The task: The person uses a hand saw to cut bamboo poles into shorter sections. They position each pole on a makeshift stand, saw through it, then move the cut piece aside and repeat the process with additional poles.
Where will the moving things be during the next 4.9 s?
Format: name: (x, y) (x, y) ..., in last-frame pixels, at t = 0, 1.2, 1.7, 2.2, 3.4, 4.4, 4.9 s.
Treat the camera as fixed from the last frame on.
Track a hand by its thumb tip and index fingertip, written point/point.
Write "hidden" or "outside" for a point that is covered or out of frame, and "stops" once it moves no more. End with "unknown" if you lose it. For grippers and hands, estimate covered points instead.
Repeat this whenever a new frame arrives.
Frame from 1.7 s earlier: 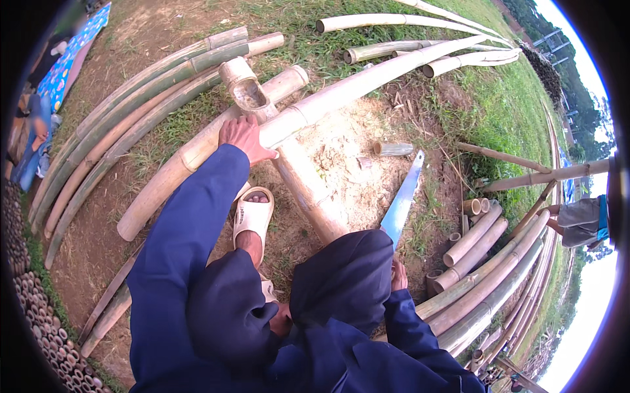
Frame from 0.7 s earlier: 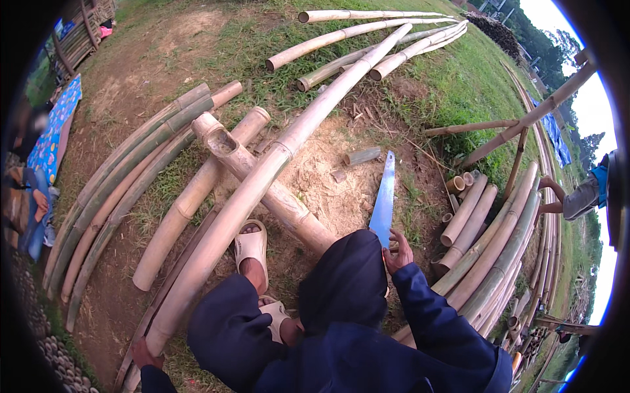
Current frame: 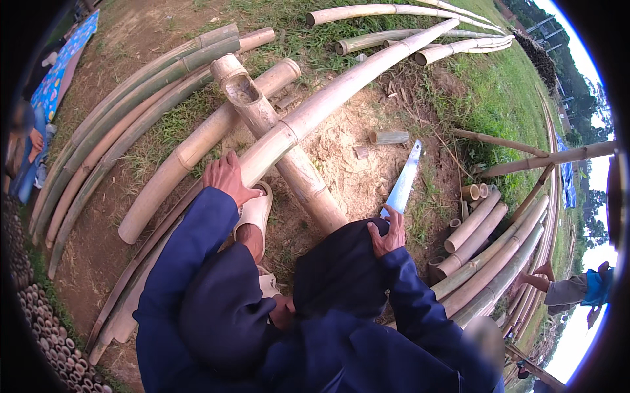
long pale bamboo pole: (287, 133) (228, 192) (217, 218) (248, 201) (230, 235) stops
thin split bamboo strip: (138, 259) (138, 259) (138, 259) (142, 256) (136, 241) (157, 282) (151, 287)
left hand: (254, 192)/(229, 157) (152, 308)/(133, 288) (136, 330)/(115, 313) (130, 278)/(125, 270) (128, 256)/(124, 251) (161, 287)/(150, 281) (155, 287)/(142, 284)
right hand: (370, 224)/(386, 205) (328, 131)/(300, 110) (281, 181)/(253, 163) (229, 228)/(210, 217) (209, 213)/(176, 203) (233, 210)/(217, 207) (223, 226)/(205, 218)

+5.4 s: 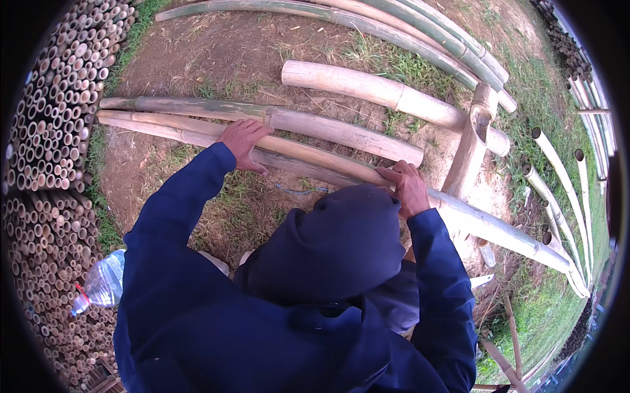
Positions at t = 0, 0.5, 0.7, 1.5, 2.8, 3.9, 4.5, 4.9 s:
long pale bamboo pole: (438, 203) (438, 203) (438, 203) (438, 203) (477, 196) (473, 188) (471, 185) (469, 182)
hand saw with orange handle: (479, 282) (479, 282) (479, 282) (479, 282) (431, 286) (482, 278) (436, 237) (429, 242)
thin split bamboo strip: (271, 143) (260, 141) (262, 138) (307, 94) (349, 90) (323, 90) stops
left hand: (266, 169)/(273, 131) (257, 165)/(272, 133) (258, 162)/(272, 133) (293, 110)/(322, 70) (360, 126)/(382, 98) (367, 136)/(377, 103) (368, 140)/(380, 111) (369, 141)/(379, 112)
right hand: (381, 192)/(381, 171) (383, 192)/(379, 165) (386, 196)/(387, 164) (394, 152)/(385, 116) (394, 291)/(399, 287) (434, 327)/(428, 328) (397, 288)/(409, 279) (392, 295)/(405, 287)

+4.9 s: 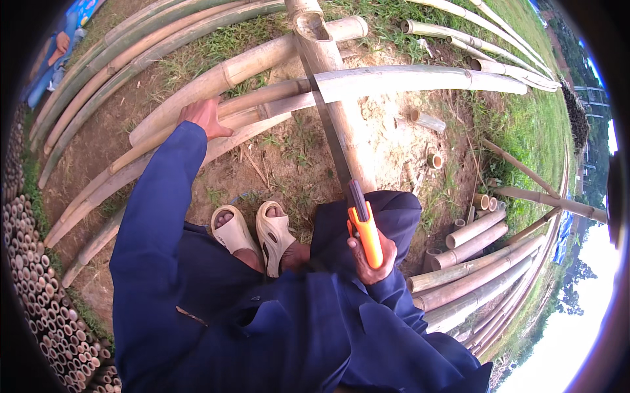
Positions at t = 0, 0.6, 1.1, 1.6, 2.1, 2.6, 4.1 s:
hand saw with orange handle: (343, 167) (344, 160) (338, 149) (322, 90) (318, 94) (317, 103) (343, 161)
thin split bamboo strip: (167, 135) (170, 133) (168, 134) (129, 146) hidden hidden hidden
left hand: (228, 134)/(219, 103) (229, 138)/(222, 105) (229, 136)/(221, 103) (225, 86)/(206, 71) (247, 126)/(236, 95) stops
right hand: (347, 240)/(355, 223) (350, 223)/(355, 207) (349, 220)/(351, 206) (334, 157)/(338, 162) (326, 168)/(329, 158) (327, 177)/(330, 172) (351, 233)/(354, 220)

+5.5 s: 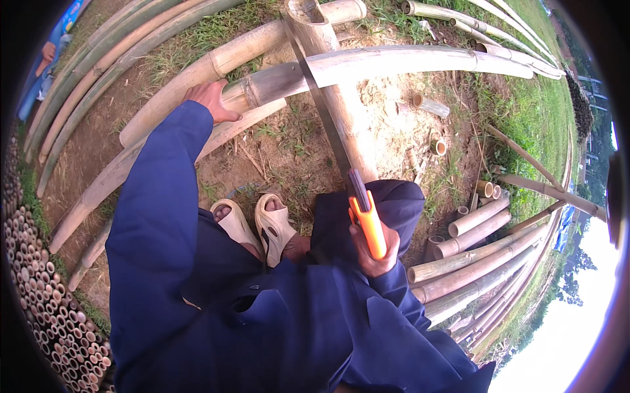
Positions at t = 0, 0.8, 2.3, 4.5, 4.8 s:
hand saw with orange handle: (340, 155) (317, 87) (345, 163) (338, 158) (320, 90)
right hand: (355, 227)/(356, 216) (326, 158)/(334, 159) (362, 238)/(364, 219) (345, 195)/(346, 190) (332, 164)/(335, 160)

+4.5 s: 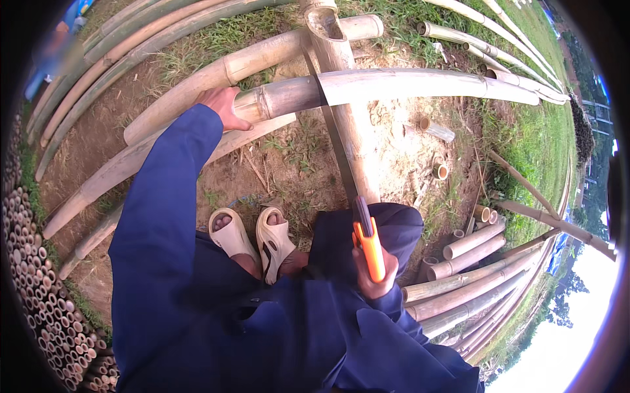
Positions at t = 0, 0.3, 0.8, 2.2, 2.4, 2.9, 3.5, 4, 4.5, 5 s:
hand saw with orange handle: (346, 177) (335, 107) (324, 91) (324, 99) (331, 101) (336, 111) (332, 95) (332, 100) (334, 123) (332, 123)
right hand: (349, 215)/(351, 209) (339, 182)/(343, 178) (339, 163)/(341, 165) (331, 171)/(334, 169) (332, 173)/(335, 170) (344, 190)/(348, 191) (335, 170)/(340, 170) (339, 177)/(343, 176) (341, 193)/(345, 191) (338, 190)/(342, 185)

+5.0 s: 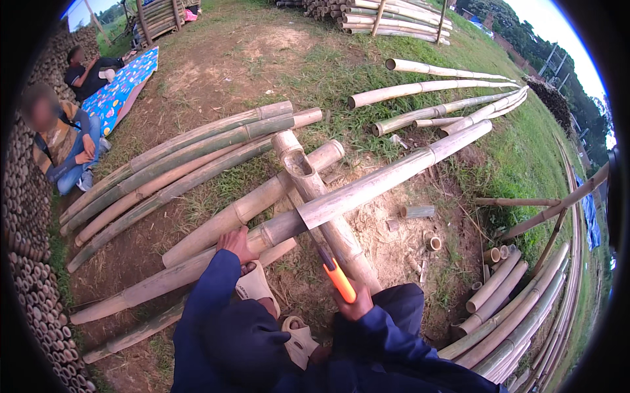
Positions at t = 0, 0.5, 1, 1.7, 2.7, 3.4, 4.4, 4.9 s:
hand saw with orange handle: (317, 244) (305, 216) (307, 216) (305, 214) (325, 251) (315, 243) (334, 272) (339, 278)
right hand: (334, 291)/(338, 287) (324, 262)/(329, 263) (324, 265)/(329, 266) (320, 263)/(327, 262) (339, 304)/(343, 300) (331, 299)/(336, 297) (348, 321)/(349, 314) (353, 325)/(353, 315)

